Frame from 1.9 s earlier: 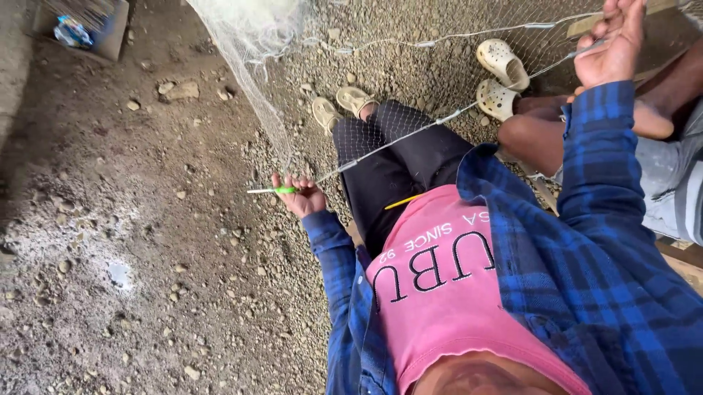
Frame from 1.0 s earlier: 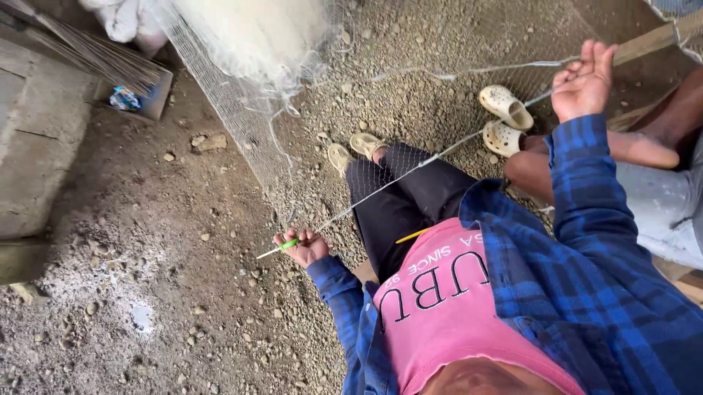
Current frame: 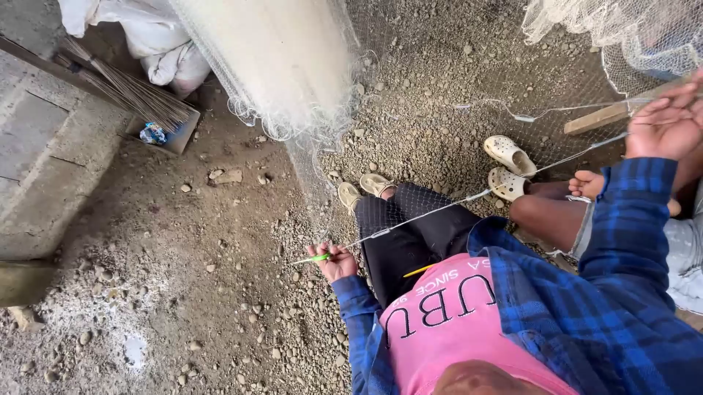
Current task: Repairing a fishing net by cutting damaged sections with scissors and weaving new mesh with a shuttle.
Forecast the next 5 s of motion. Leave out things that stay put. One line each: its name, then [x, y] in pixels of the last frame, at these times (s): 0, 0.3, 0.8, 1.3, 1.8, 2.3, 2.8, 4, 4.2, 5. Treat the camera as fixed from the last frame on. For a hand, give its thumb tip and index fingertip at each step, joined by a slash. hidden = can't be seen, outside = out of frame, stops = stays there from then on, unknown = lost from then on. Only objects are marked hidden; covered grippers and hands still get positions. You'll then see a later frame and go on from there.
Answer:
green-handled scissors: [319, 258] [295, 268] [287, 289] [276, 291] [275, 280] [276, 274] [379, 216] [294, 261] stops
white fishing net: [335, 121] [339, 125] [336, 131] [339, 135] [338, 136] [339, 128] [333, 111] [340, 136] [340, 131] [339, 138]
left hand: [311, 249]/[306, 243] [298, 253]/[282, 259] [277, 280]/[277, 274] [266, 285]/[273, 279] [267, 272]/[270, 265] [267, 268]/[274, 259] [379, 210]/[378, 202] [293, 251]/[288, 252] [304, 249]/[295, 248] [301, 247]/[292, 249]
right hand: outside/[702, 73] [684, 104]/[684, 81] [666, 104]/[664, 83] [637, 118]/[628, 98] [631, 122]/[623, 99] [581, 134]/[571, 115] [444, 178]/[433, 174] [652, 115]/[642, 93] [664, 113]/[656, 92] [645, 115]/[638, 113]

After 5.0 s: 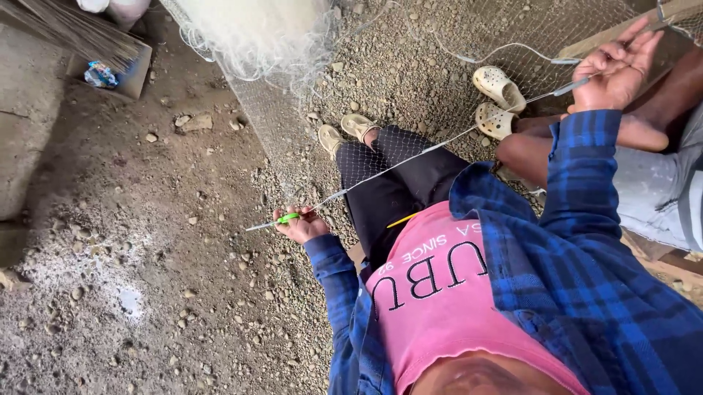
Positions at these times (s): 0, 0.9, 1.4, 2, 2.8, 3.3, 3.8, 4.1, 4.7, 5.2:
green-handled scissors: [280, 221] [272, 216] [264, 206] [263, 195] [347, 174] [298, 238] [309, 204] [328, 195] [310, 203] [286, 209]
white fishing net: [313, 82] [304, 72] [315, 87] [326, 74] [269, 48] [286, 88] [293, 68] [321, 63] [325, 61] [326, 78]
left hand: [283, 208]/[273, 211] [272, 202]/[261, 206] [263, 196]/[252, 197] [266, 186]/[257, 185] [352, 165]/[349, 159] [310, 244]/[300, 225] [315, 194]/[304, 192] [335, 187]/[323, 184] [317, 193]/[303, 191] [287, 199]/[277, 196]
right hand: [659, 39]/[652, 38] [637, 42]/[626, 37] [640, 52]/[628, 45] [610, 73]/[597, 74] [442, 120]/[434, 125] [467, 70]/[454, 76] [629, 49]/[615, 25] [658, 49]/[674, 25] [594, 48]/[605, 36] [562, 61]/[563, 46]

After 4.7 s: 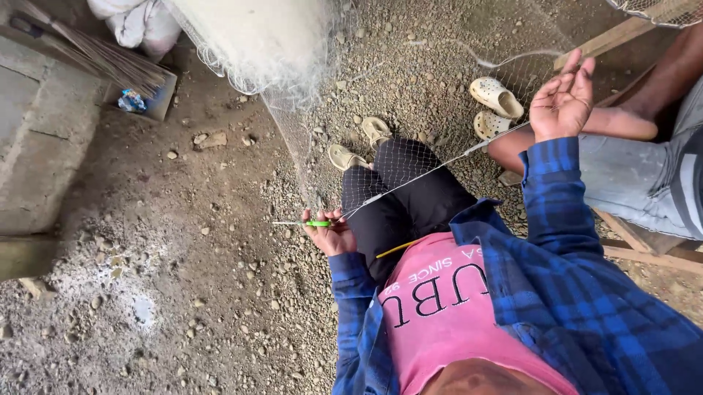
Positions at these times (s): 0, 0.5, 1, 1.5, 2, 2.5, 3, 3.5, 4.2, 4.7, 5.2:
green-handled scissors: [311, 223] [287, 230] [270, 231] [274, 237] [276, 248] [301, 237] [315, 225] [318, 222] [296, 221] [280, 225] [340, 206]
white fishing net: [324, 88] [325, 104] [316, 129] [300, 142] [272, 93] [290, 85] [297, 60] [297, 60] [316, 88] [313, 89] [296, 73]
left hand: [317, 213]/[304, 211] [288, 220]/[278, 217] [270, 222]/[261, 219] [274, 227]/[262, 224] [276, 240]/[265, 234] [308, 230]/[293, 225] [325, 223]/[308, 218] [321, 227]/[305, 216] [304, 217]/[288, 210] [286, 217]/[274, 213] [342, 198]/[327, 187]
right hand: [584, 72]/[594, 60] [553, 85]/[553, 71] [512, 101]/[509, 91] [509, 99]/[507, 94] [432, 130]/[365, 162] [619, 22]/outside [627, 7]/outside [620, 9]/outside [551, 53]/[550, 35] [536, 70]/[533, 50] [470, 111]/[464, 93]

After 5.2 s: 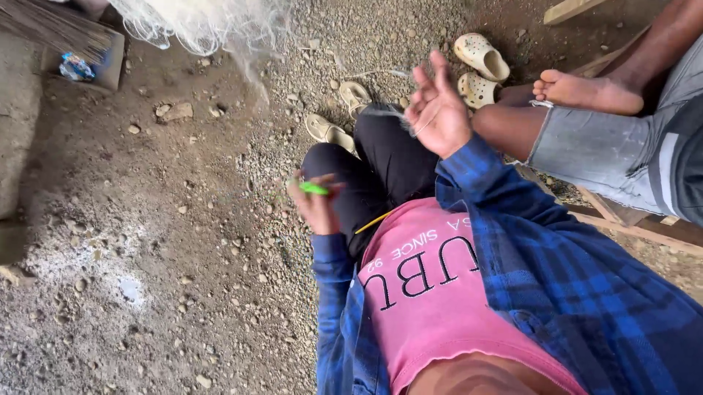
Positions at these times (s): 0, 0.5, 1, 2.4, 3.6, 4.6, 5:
green-handled scissors: [312, 188] [291, 203] [260, 227] [262, 225] [229, 279] [239, 245] [237, 242]
white fishing net: [242, 38] [269, 55] [272, 60] [290, 107] [238, 68] [255, 63] [249, 63]
left hand: [313, 179]/[297, 168] [294, 204]/[290, 187] [253, 221]/[249, 213] [252, 220]/[248, 212] [228, 273]/[208, 265] [228, 237]/[225, 233] [230, 230]/[224, 230]
right hand: [446, 74]/[439, 53] [450, 56]/[423, 41] [596, 13]/[581, 12] outside [547, 6]/outside [589, 20]/outside [581, 29]/[579, 10]

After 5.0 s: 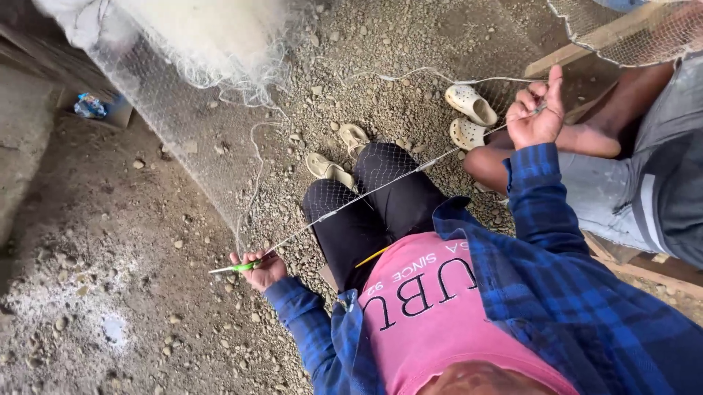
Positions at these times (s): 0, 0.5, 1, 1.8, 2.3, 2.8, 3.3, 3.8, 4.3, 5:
green-handled scissors: [239, 267] [240, 269] [241, 266] [368, 197] [302, 250] [263, 234] [270, 237] [259, 258] [254, 257] [251, 252]
white fishing net: [269, 99] [268, 116] [271, 124] [245, 101] [269, 102] [272, 102] [269, 80] [267, 91] [267, 92] [262, 102]
left hand: [233, 255]/[227, 254] [234, 261]/[227, 254] [233, 259]/[229, 253] [381, 194]/[374, 184] [310, 256]/[306, 234] [261, 229]/[257, 219] [270, 227]/[259, 222] [260, 248]/[244, 246] [250, 247]/[240, 244] [254, 240]/[235, 238]
right hand: [561, 84]/[558, 69] [569, 75]/[566, 60] [580, 73]/[579, 59] [455, 143]/[445, 133] [437, 90]/[424, 81] [553, 71]/[537, 70] [548, 67]/[540, 54] [549, 63]/[548, 49] [528, 81]/[525, 70] [556, 57]/[554, 37]

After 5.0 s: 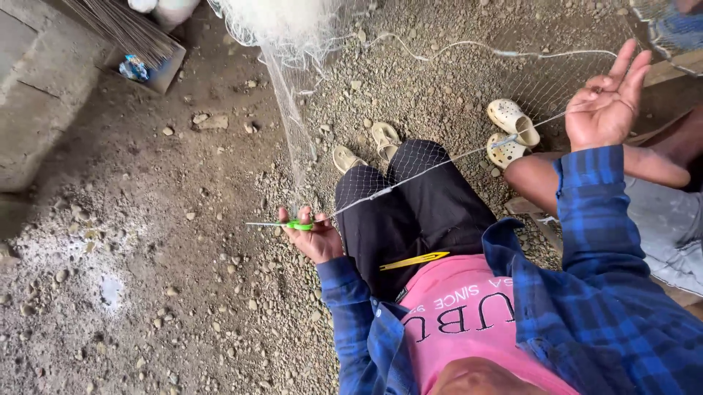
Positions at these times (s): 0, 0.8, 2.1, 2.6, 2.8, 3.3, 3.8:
green-handled scissors: [290, 225] [292, 226] [285, 227] [404, 190] [388, 192] [304, 236] [313, 225]
white fishing net: [330, 77] [341, 59] [346, 51] [336, 15] [331, 21] [333, 40] [330, 60]
left hand: [296, 213]/[276, 209] [300, 212]/[281, 210] [283, 217]/[275, 211] [417, 189]/[406, 173] [410, 190]/[393, 174] [320, 237]/[300, 217] [307, 220]/[305, 208]
right hand: [647, 76]/[649, 55] [644, 83]/[647, 68] [623, 103]/[619, 87] [488, 144]/[476, 134] [470, 143]/[459, 138] [579, 65]/[568, 62] [671, 88]/[639, 97]

